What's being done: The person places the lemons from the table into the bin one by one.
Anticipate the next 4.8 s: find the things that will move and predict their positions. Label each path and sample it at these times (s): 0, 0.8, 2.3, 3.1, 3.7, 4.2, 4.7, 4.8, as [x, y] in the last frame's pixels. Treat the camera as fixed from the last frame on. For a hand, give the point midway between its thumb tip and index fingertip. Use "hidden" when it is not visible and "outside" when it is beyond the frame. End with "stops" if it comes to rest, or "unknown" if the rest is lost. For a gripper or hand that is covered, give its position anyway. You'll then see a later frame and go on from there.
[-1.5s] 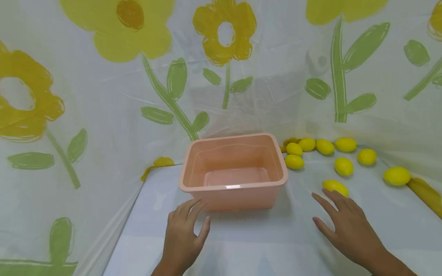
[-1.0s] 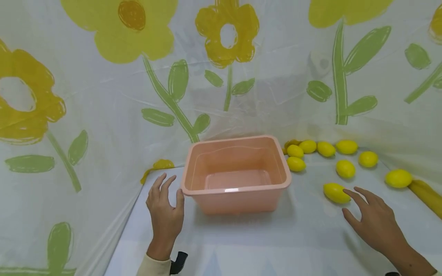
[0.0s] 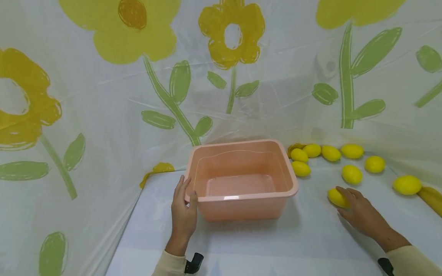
yellow lemon: [339, 198] [339, 196] [333, 185] [296, 167] [265, 163] [250, 166] [247, 174] [248, 178]
right hand: [338, 200] [338, 198] [329, 185] [294, 168] [260, 164] [245, 167] [243, 178] [244, 182]

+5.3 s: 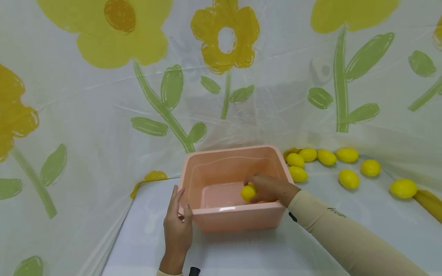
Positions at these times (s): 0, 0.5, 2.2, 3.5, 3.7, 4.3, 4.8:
right hand: [246, 197] [254, 203] [261, 208] [279, 174] [292, 176] [308, 179] [305, 179]

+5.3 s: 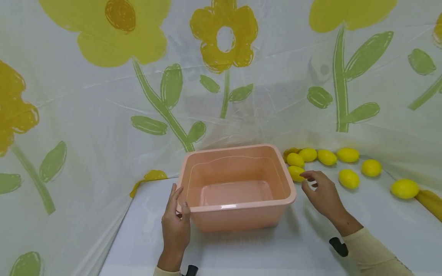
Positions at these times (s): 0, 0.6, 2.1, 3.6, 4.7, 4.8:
right hand: [302, 179] [301, 176] [294, 173] [289, 172] [293, 178] [293, 178]

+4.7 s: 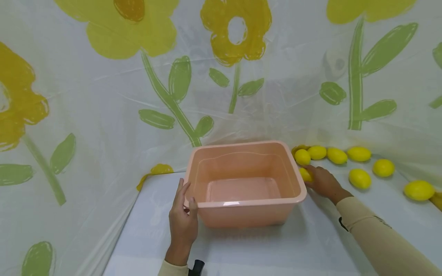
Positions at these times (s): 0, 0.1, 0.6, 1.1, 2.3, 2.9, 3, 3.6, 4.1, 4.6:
yellow lemon: [304, 175] [303, 176] [305, 178] [306, 180] [308, 191] [310, 199] [310, 200] [319, 204] [331, 195] [337, 183]
right hand: [302, 176] [302, 176] [304, 177] [303, 180] [302, 192] [306, 199] [306, 200] [314, 204] [326, 195] [333, 182]

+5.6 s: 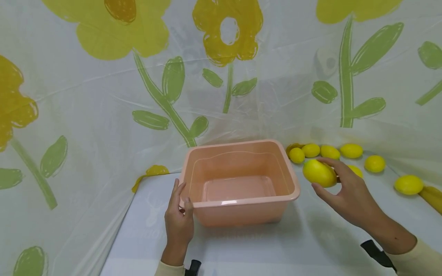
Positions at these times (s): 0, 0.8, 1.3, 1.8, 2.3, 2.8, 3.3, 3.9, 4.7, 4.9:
yellow lemon: [320, 173] [310, 173] [299, 171] [286, 170] [269, 171] [258, 172] [251, 174] [248, 179] [255, 190] [256, 193]
right hand: [314, 174] [304, 175] [293, 172] [281, 171] [263, 173] [252, 175] [245, 178] [243, 183] [251, 194] [252, 195]

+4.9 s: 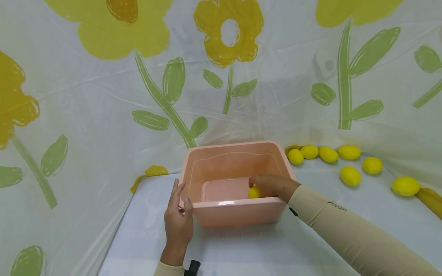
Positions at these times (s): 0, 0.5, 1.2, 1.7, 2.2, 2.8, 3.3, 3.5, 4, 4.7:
right hand: [252, 195] [248, 195] [247, 196] [249, 202] [249, 203] [250, 204] [246, 203] [242, 191] [245, 178] [270, 179]

